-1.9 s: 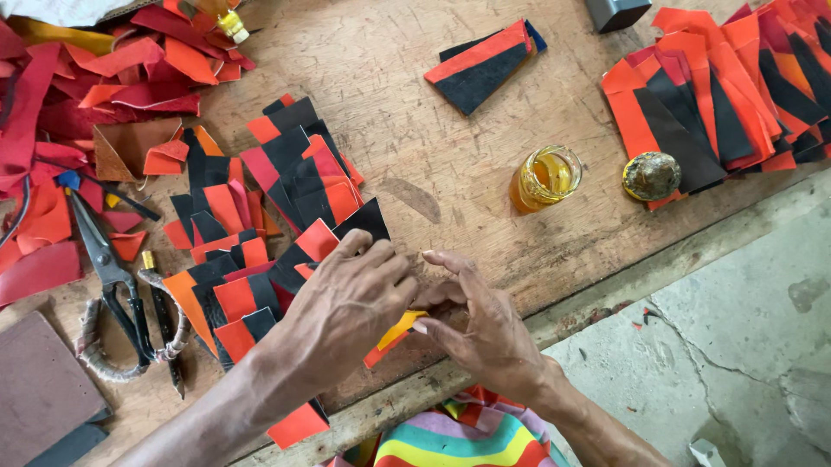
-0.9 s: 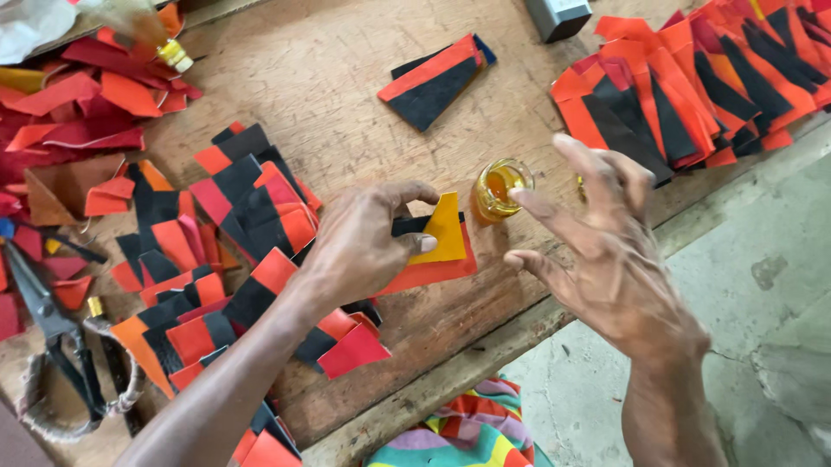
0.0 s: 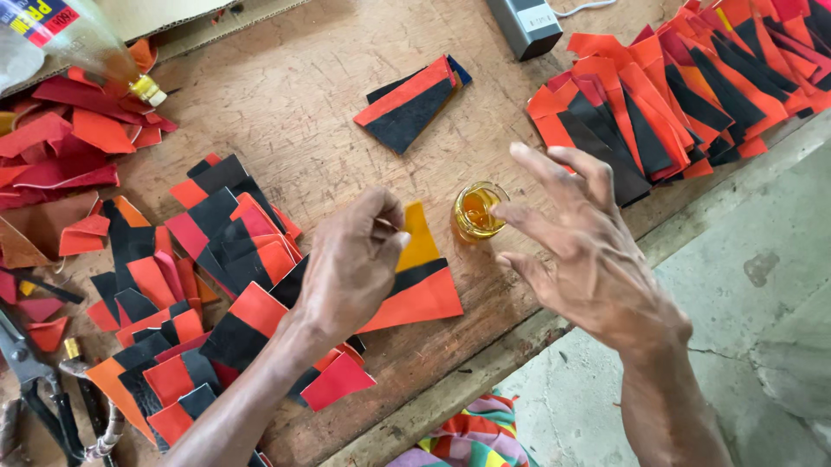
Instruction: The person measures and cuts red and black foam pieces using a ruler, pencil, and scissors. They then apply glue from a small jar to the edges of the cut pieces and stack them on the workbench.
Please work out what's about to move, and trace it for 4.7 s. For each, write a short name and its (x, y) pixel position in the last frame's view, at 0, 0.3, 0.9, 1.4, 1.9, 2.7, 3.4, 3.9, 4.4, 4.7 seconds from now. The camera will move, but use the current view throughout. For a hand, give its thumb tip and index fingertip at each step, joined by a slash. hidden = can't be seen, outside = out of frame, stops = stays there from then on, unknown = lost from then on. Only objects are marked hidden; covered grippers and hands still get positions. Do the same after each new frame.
small yellow foam piece: (414, 240) (427, 249) (440, 271) (423, 258) (427, 257) (427, 146) (436, 89) (428, 81) stops
tapered red and black foam piece: (409, 296) (409, 296) (409, 296) (409, 296) (409, 296) (409, 296) (409, 296) (409, 296) (431, 301) (409, 312)
left hand: (401, 240)/(396, 225) (419, 248)/(415, 218) (430, 268)/(429, 233) (416, 255)/(412, 220) (419, 255)/(418, 220) (409, 168)/(417, 154) (419, 114)/(434, 107) (401, 216)/(396, 200) (419, 305)/(420, 262) (423, 294)/(426, 278)
right hand: (505, 271)/(500, 224) (512, 301)/(532, 230) (459, 333)/(468, 265) (453, 354)/(456, 292) (445, 357)/(440, 313) (493, 339)/(489, 298) (531, 280)/(531, 233) (480, 267)/(483, 222) (515, 294)/(508, 238) (559, 303)/(595, 227)

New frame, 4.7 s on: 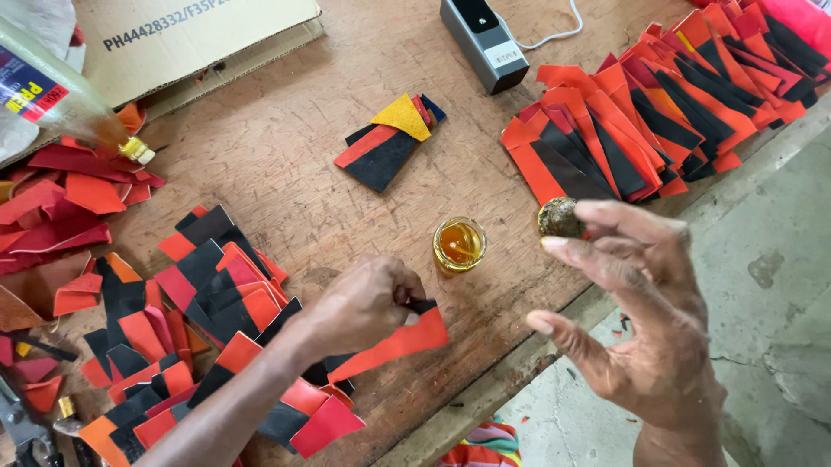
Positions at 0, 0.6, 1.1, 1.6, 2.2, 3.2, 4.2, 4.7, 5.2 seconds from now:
tapered red and black foam piece: (392, 340) (402, 317) (403, 322) (391, 297) (381, 298) (389, 323) (358, 136) (359, 147) (365, 151)
left hand: (411, 320)/(415, 305) (417, 291)/(429, 277) (417, 284)/(430, 277) (395, 260)/(402, 259) (394, 266)/(397, 261) (406, 286)/(416, 278) (392, 157)/(396, 137) (380, 174)/(400, 155) (342, 331)/(356, 316)
right hand: (530, 323)/(555, 249) (445, 402)/(447, 275) (441, 365)/(451, 277) (466, 336)/(465, 277) (460, 304)/(473, 255) (424, 352)/(423, 272) (488, 330)/(480, 290) (494, 316)/(496, 279) (404, 374)/(411, 302)

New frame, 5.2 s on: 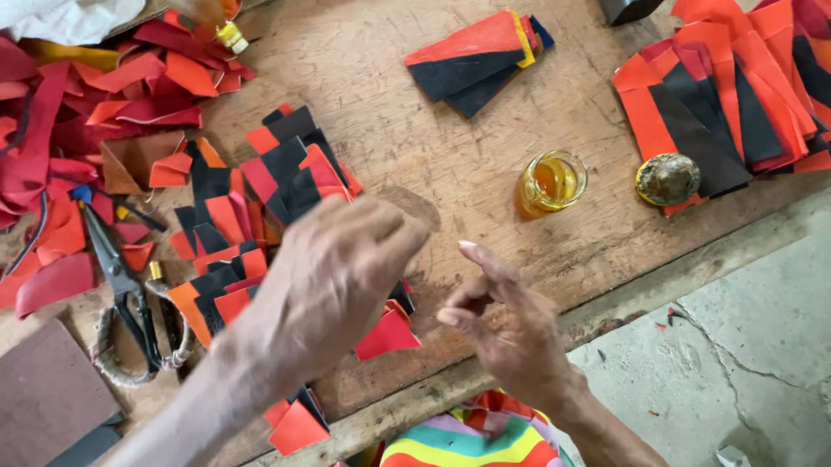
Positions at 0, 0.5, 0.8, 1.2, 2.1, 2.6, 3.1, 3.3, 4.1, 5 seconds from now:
small crimson foam piece: (387, 335) (388, 347) (383, 360) (432, 284) (451, 210) (462, 226) (466, 235) (462, 222) (485, 253) (486, 44)
wide black foam piece with red strip: (308, 317) (308, 317) (272, 302) (357, 342) (399, 281) stops
left hand: (391, 259)/(407, 247) (357, 337)/(376, 304) (348, 351)/(353, 350) (424, 285)/(431, 254) (456, 203)/(462, 184) (448, 234)/(457, 194) (451, 248)/(463, 197) (447, 242)/(458, 187) (467, 260)/(484, 210) (458, 67)/(470, 58)
right hand: (444, 314)/(465, 243) (431, 319)/(450, 252) (455, 313)/(477, 248) (527, 279)/(544, 212) (576, 263)/(619, 200) (476, 326)/(511, 203) (483, 303)/(505, 217) (472, 306)/(485, 240) (488, 259)/(527, 178) (533, 301)/(539, 249)

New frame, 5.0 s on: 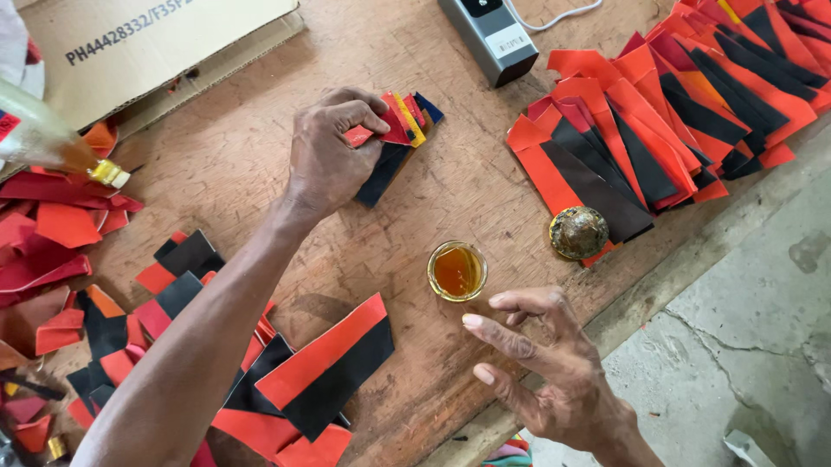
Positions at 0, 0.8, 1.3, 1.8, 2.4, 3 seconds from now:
wide black foam piece with red strip: (327, 367) (341, 371) (336, 390) (339, 458) (319, 463) outside
left hand: (375, 138)/(383, 130) (371, 317)/(346, 282) (376, 318)/(373, 301) (392, 390)/(400, 341) (385, 389)/(367, 332) (386, 380)/(363, 326)
right hand: (480, 368)/(474, 320) (467, 318)/(461, 270) (520, 396)/(543, 310) (424, 444)/(412, 335) (417, 436)/(404, 376) (416, 410)/(403, 371)

